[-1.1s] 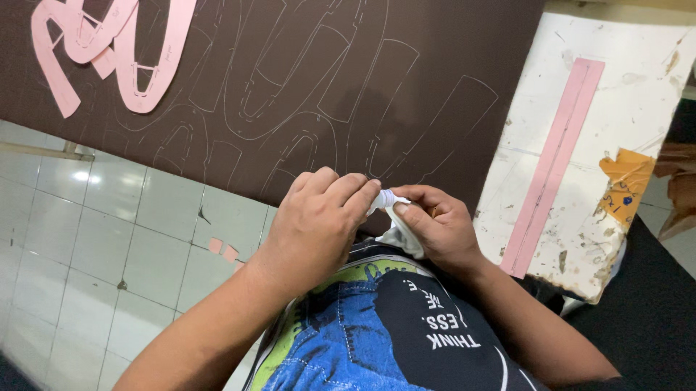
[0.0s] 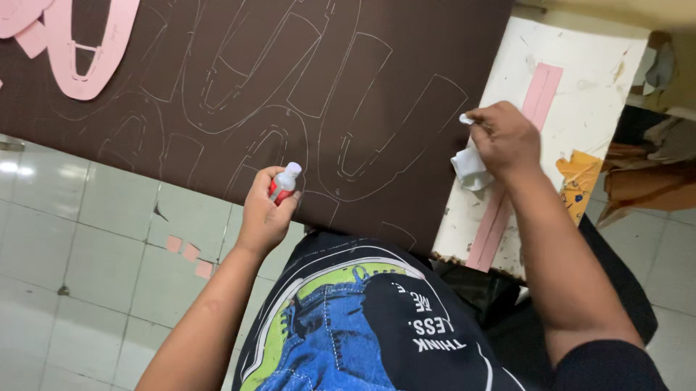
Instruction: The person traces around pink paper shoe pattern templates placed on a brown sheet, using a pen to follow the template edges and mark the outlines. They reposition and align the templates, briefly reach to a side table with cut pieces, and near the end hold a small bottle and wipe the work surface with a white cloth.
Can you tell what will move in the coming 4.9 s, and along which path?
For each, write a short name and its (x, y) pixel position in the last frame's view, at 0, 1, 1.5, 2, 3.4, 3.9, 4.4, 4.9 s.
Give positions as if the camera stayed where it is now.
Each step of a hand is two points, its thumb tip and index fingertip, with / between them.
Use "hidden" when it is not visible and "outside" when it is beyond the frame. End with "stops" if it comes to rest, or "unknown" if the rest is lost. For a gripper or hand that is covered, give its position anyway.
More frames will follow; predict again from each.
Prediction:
small bottle with red label: (284, 185) (284, 196) (285, 196) (317, 185) (376, 169) (306, 175) (312, 179) (313, 180)
white cloth: (470, 163) (462, 163) (487, 138) (469, 148) (428, 181) (438, 156) (449, 146) (449, 150)
left hand: (299, 194)/(286, 173) (303, 198)/(287, 187) (303, 200)/(287, 186) (332, 197)/(315, 173) (362, 189)/(368, 152) (324, 183)/(302, 166) (327, 186)/(305, 167) (329, 188)/(306, 168)
right hand: (479, 123)/(476, 114) (470, 117)/(470, 114) (475, 106)/(477, 101) (473, 122)/(469, 117) (403, 180)/(392, 174) (431, 113)/(433, 106) (441, 96)/(438, 91) (446, 94)/(447, 90)

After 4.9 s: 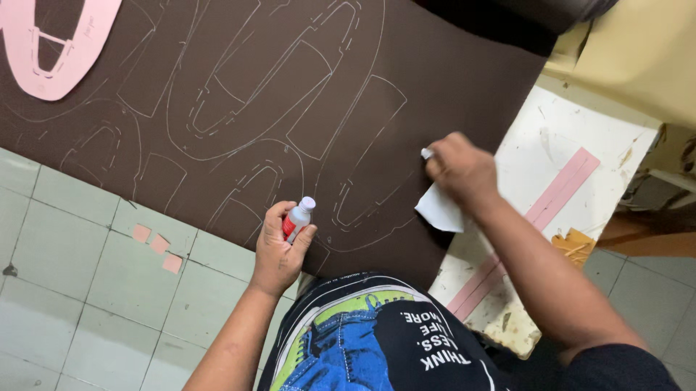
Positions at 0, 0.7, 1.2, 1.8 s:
white cloth: (439, 203) (462, 201) stops
right hand: (444, 146)/(445, 142) (480, 157)/(484, 153) (475, 156)/(475, 146) (465, 139)/(464, 131)

